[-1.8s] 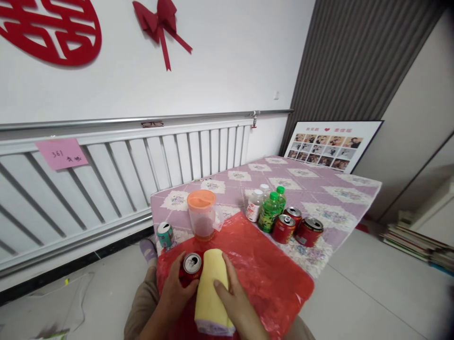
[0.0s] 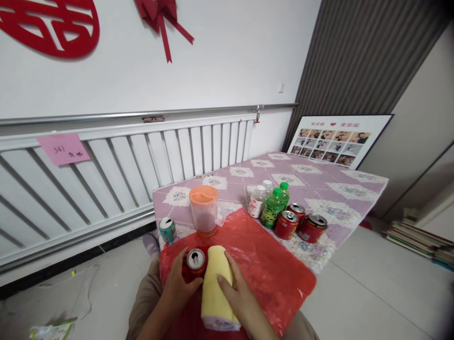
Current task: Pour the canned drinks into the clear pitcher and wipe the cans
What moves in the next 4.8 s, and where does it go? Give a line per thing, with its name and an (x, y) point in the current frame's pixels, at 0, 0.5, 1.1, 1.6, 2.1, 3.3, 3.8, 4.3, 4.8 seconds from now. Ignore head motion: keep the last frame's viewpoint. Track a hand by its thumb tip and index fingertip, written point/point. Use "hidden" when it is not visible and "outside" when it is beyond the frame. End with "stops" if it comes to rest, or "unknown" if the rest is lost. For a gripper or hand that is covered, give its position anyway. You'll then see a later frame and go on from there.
folded yellow cloth: (218, 288) (215, 292) (215, 292) (214, 293) (215, 288) (217, 287) (214, 293) (212, 295) (211, 294)
right hand: (219, 273)/(226, 252) (217, 277)/(223, 255) (216, 278)/(222, 255) (215, 278)/(221, 256) (220, 271)/(224, 252) (219, 271)/(225, 252) (216, 277)/(221, 257) stops

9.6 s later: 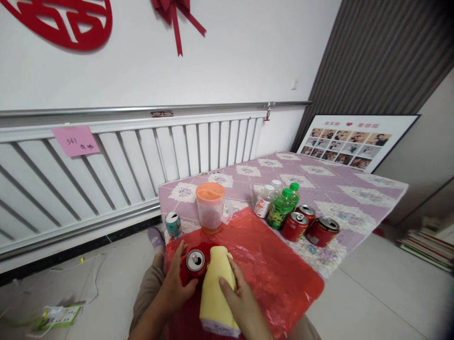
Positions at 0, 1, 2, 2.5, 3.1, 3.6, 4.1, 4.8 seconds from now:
folded yellow cloth: (218, 291) (213, 295) stops
left hand: (193, 278)/(184, 242) (192, 279)/(187, 245) (189, 280)/(186, 244) (195, 280)/(185, 244) (195, 278)/(184, 244) (195, 276)/(187, 246) (193, 276)/(187, 246) (195, 277)/(191, 249)

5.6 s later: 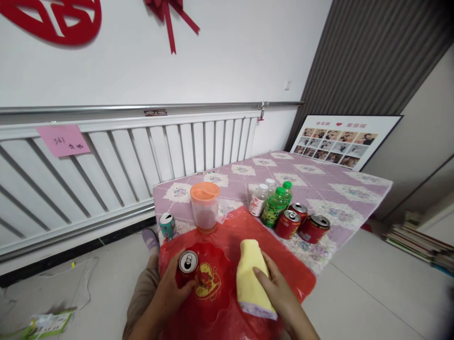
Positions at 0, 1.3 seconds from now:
folded yellow cloth: (253, 280) (247, 288)
right hand: (255, 265)/(258, 248) (243, 282)/(242, 260)

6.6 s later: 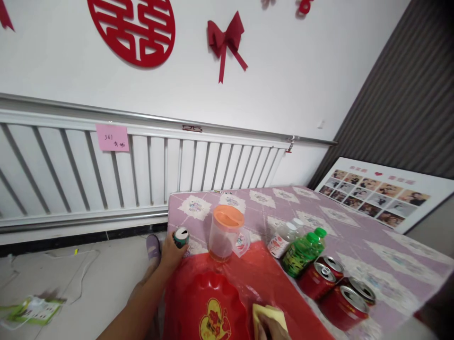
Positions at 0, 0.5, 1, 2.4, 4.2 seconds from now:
teal drink can: (181, 239) (179, 232) (194, 275) (209, 305) (210, 302)
clear pitcher with orange lid: (226, 232) (226, 232) (226, 232) (226, 232) (269, 293)
left hand: (185, 244)/(176, 231) (184, 234)/(177, 226) (197, 285)/(191, 257) (207, 324)/(208, 286) (208, 322)/(208, 285)

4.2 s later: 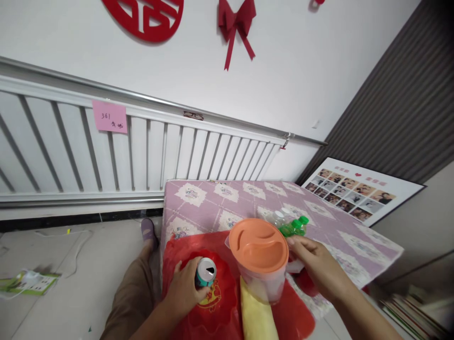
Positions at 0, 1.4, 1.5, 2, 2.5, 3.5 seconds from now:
clear pitcher with orange lid: (261, 262) (247, 261) (246, 261) (247, 261) (244, 260) (239, 261)

